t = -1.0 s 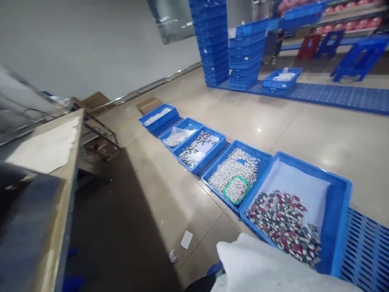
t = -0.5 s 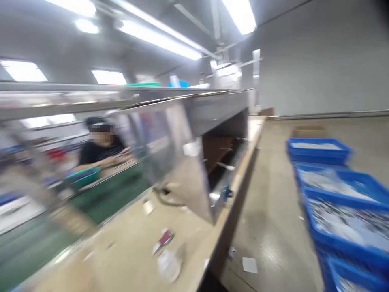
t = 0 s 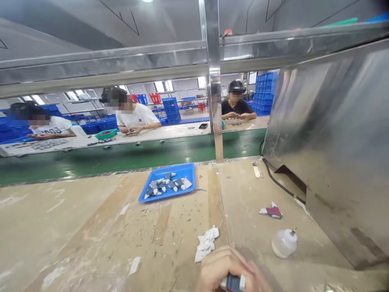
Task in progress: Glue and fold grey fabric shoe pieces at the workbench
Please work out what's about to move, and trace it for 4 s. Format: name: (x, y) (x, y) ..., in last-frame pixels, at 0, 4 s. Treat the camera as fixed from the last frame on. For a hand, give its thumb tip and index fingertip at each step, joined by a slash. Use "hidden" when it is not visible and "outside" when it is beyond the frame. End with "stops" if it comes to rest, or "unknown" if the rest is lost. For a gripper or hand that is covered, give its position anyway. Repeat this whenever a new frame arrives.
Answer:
grey and white shoe piece with maroon side: (234, 283) (247, 269)
right hand: (237, 260)/(237, 280) outside

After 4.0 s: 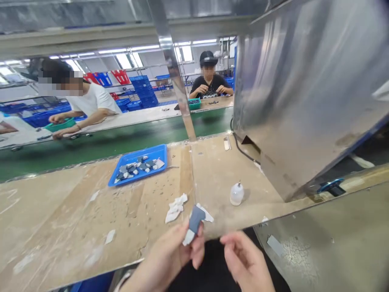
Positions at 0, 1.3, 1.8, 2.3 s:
grey and white shoe piece with maroon side: (196, 221) (208, 251) (211, 271) (219, 257)
left hand: (190, 216)/(201, 238) (211, 260)/(217, 243) (220, 282)/(224, 258) (230, 269)/(227, 245)
right hand: (223, 251)/(215, 248) (222, 251)/(205, 274) (222, 286)/(219, 283) (239, 264)/(216, 277)

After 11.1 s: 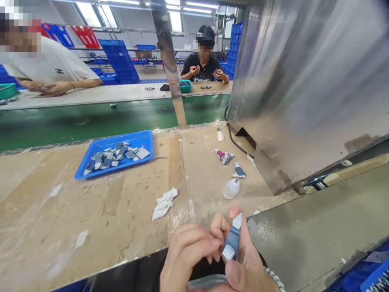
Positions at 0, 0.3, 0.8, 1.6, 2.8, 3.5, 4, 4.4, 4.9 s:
grey and white shoe piece with maroon side: (232, 238) (234, 264) (213, 244) (208, 248) (194, 220) (191, 208) (194, 208) (196, 211) (197, 211)
left hand: (224, 289)/(211, 247) outside/(220, 266) (191, 255)/(199, 233) (201, 249)/(200, 233) (204, 234)/(196, 210) (189, 212)/(191, 204) (185, 220)/(193, 212) (186, 226)/(196, 219) (186, 225)/(196, 221)
right hand: (232, 289)/(227, 220) outside/(227, 245) (222, 257)/(218, 240) (215, 256)/(211, 246) (239, 190)/(256, 182) (218, 198)/(229, 190) (223, 196)/(232, 189) (239, 186)/(235, 186) (232, 195)/(232, 196)

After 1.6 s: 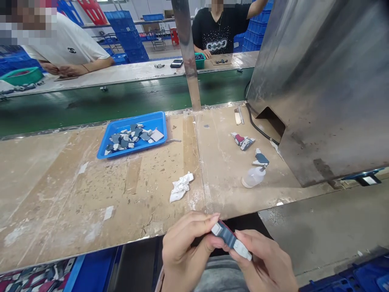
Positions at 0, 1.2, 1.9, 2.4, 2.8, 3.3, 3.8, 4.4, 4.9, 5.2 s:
clear plastic glue bottle: (253, 177) (253, 177) (251, 181) (249, 174) (256, 171) (255, 182) (244, 186) (255, 190) (266, 191) (267, 190)
grey and white shoe piece with maroon side: (230, 238) (210, 204) (208, 193) (210, 193) (212, 196) (213, 196) (213, 198) (213, 196) (220, 207) (219, 205)
left hand: (222, 238)/(221, 222) (221, 219)/(213, 195) (205, 197)/(207, 189) (202, 204)/(209, 197) (202, 209)/(213, 205) (202, 209)/(213, 206) (204, 208)/(214, 206) (207, 206)/(215, 205) (217, 214)/(221, 208) (218, 212)/(220, 212)
right hand: (236, 245)/(233, 237) (264, 178)/(285, 171) (236, 185)/(249, 178) (243, 184)/(253, 176) (265, 174)/(257, 174) (257, 184)/(254, 185) (245, 195)/(242, 187) (260, 196)/(255, 189) (272, 190)/(263, 187) (267, 191)/(260, 189)

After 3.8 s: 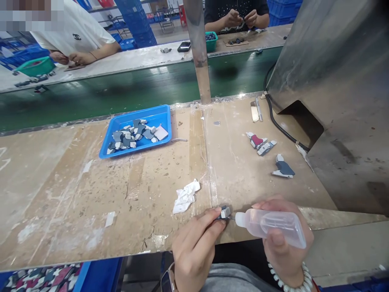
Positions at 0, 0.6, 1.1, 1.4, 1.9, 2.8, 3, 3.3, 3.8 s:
clear plastic glue bottle: (272, 225) (290, 234) (306, 236) (305, 235) (303, 238) (292, 242) (291, 243) (290, 246) (313, 224)
grey and white shoe piece with maroon side: (224, 213) (224, 214) (231, 229) (231, 226) (230, 220) (228, 220) stops
left hand: (213, 225)/(224, 226) (216, 225)/(226, 226) (228, 237)/(234, 233) (229, 235)/(231, 235) (224, 223)/(225, 234) (223, 221)/(222, 236) (223, 220)/(222, 237) (223, 221)/(222, 238) (220, 225)/(223, 234)
right hand: (268, 228)/(263, 212) (291, 232)/(280, 216) (309, 226)/(291, 214) (300, 225)/(287, 216) (284, 235)/(276, 220) (269, 245)/(267, 221) (271, 245)/(266, 220) (270, 243)/(266, 222) (307, 218)/(309, 205)

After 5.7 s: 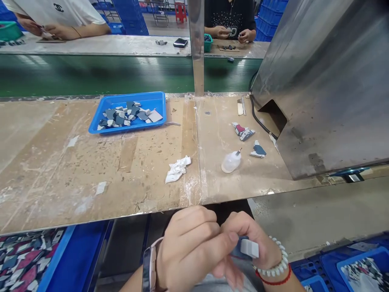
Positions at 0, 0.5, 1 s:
grey and white shoe piece with maroon side: (244, 248) (234, 265) (233, 271)
left hand: (224, 255)/(234, 241) outside/(254, 251) outside/(253, 277)

